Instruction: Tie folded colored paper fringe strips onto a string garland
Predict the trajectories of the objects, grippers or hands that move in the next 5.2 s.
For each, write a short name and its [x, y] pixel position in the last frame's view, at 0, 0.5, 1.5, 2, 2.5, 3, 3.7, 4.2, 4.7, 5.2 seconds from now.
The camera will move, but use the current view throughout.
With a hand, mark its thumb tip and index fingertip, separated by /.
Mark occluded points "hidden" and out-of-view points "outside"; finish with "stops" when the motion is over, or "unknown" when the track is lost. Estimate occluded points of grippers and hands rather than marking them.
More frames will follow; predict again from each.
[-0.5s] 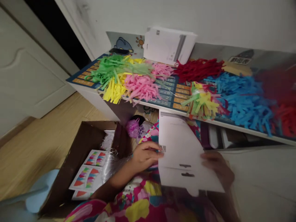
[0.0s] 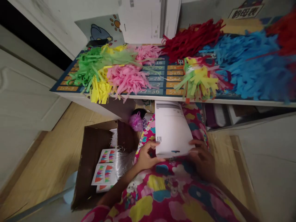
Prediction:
white header card with clear plastic bag: [172, 131] [171, 126] [170, 124] stops
left hand: [165, 158]/[158, 145] [167, 149]/[161, 146] [166, 145]/[163, 146] [169, 146]/[165, 154] [167, 147]/[161, 153] [167, 147]/[161, 134] [167, 146]/[161, 136] [166, 147]/[161, 136] [164, 145]/[160, 135] [164, 145]/[159, 134]
right hand: [190, 151]/[189, 154] [179, 146]/[182, 153] [175, 145]/[177, 153] [175, 146]/[177, 152] [174, 146]/[176, 152] [173, 145]/[176, 150] [171, 145]/[173, 150] [169, 143]/[171, 147] [170, 143]/[185, 130] [169, 142]/[178, 135]

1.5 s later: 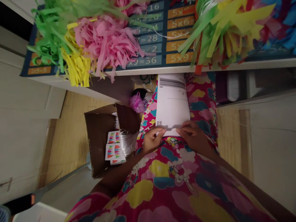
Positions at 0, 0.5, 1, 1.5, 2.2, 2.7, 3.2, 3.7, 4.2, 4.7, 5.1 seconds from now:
white header card with clear plastic bag: [172, 105] [171, 104] [171, 104] [172, 105] [172, 105] [171, 104] [171, 103] [171, 103] [165, 103] [164, 104] [159, 109]
left hand: [167, 130]/[163, 130] [171, 131]/[166, 138] [168, 132]/[161, 138] [168, 131]/[161, 118] [168, 130]/[162, 120] [167, 131]/[161, 119] [165, 128]/[160, 118] [165, 128]/[159, 118] [164, 124]/[156, 122] [165, 128]/[158, 125] [154, 136]/[156, 133]
right hand: [177, 129]/[180, 136] [177, 130]/[179, 136] [177, 130]/[178, 136] [176, 129]/[179, 133] [173, 128]/[175, 133] [171, 126]/[173, 130] [171, 126]/[189, 111] [171, 125]/[181, 116] [173, 129]/[179, 118] [176, 124]/[175, 125] [174, 134]/[179, 139]

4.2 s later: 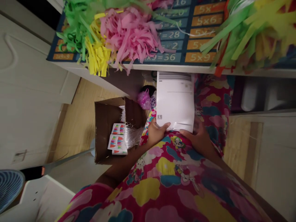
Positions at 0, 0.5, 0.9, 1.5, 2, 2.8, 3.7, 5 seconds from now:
white header card with clear plastic bag: [175, 102] [174, 102] [169, 106] [157, 54] hidden [206, 129] [229, 116] [196, 119]
left hand: [171, 122]/[163, 119] [172, 125]/[165, 122] [161, 131]/[162, 129] [128, 151]/[139, 148] unknown
right hand: [180, 128]/[187, 119] [184, 123]/[182, 125] [180, 133]/[184, 139] [151, 137]/[158, 143] [200, 160]/[187, 148] [251, 71]/[226, 94] outside/[291, 89] [272, 75]/[242, 83]

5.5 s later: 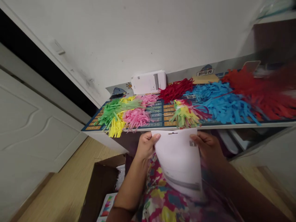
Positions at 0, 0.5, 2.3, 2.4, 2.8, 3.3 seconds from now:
white header card with clear plastic bag: [179, 162] [186, 153] [192, 181] [194, 191] [175, 175] [162, 181]
tan kraft paper sheet: [206, 79] [206, 79] hidden [198, 156] [181, 147] [169, 154]
left hand: [160, 134]/[162, 135] [167, 132]/[166, 134] [170, 163]/[173, 164] [173, 170]/[175, 170] [158, 163]/[159, 168] [141, 175]/[148, 175]
right hand: [189, 135]/[189, 142] [191, 131]/[201, 142] unknown

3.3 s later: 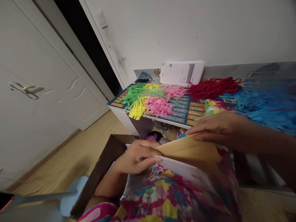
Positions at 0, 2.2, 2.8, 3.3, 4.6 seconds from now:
white header card with clear plastic bag: [183, 176] [169, 166] [186, 169] [187, 179] [164, 175]
tan kraft paper sheet: [194, 153] [199, 146] [183, 141] [184, 144] [173, 150]
left hand: [161, 161]/[167, 163] [146, 148]/[148, 153] [158, 150]/[159, 154] [157, 154]/[160, 154] [144, 159]/[149, 161]
right hand: [193, 139]/[183, 137] [198, 134]/[193, 135] [203, 152]/[190, 129] [201, 134]/[194, 134] unknown

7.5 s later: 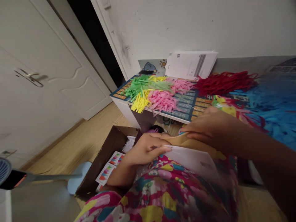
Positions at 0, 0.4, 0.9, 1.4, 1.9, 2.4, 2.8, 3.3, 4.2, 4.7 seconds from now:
white header card with clear plastic bag: [192, 165] [189, 165] [188, 165] [191, 163] [197, 170] [191, 161] [190, 140] [193, 138] [186, 140] [190, 148]
tan kraft paper sheet: [192, 144] [187, 143] [178, 138] [186, 142] [191, 147] [190, 134] [194, 121] [198, 121] [196, 120] [210, 130]
left hand: [171, 149]/[174, 152] [168, 149]/[171, 152] [169, 148]/[170, 151] [175, 151]/[178, 154] [178, 155]/[181, 159] [174, 147]/[175, 151] [174, 137]/[176, 140] [177, 137]/[179, 140] [174, 137]/[177, 137] [180, 141]/[180, 145]
right hand: [187, 132]/[188, 137] [180, 131]/[181, 135] [186, 134]/[184, 137] [193, 139]/[189, 137] [196, 139]/[192, 141] [207, 128]/[205, 133] [182, 145]/[184, 148] [183, 138]/[184, 143] [192, 139]/[201, 140] [196, 144]/[206, 142]

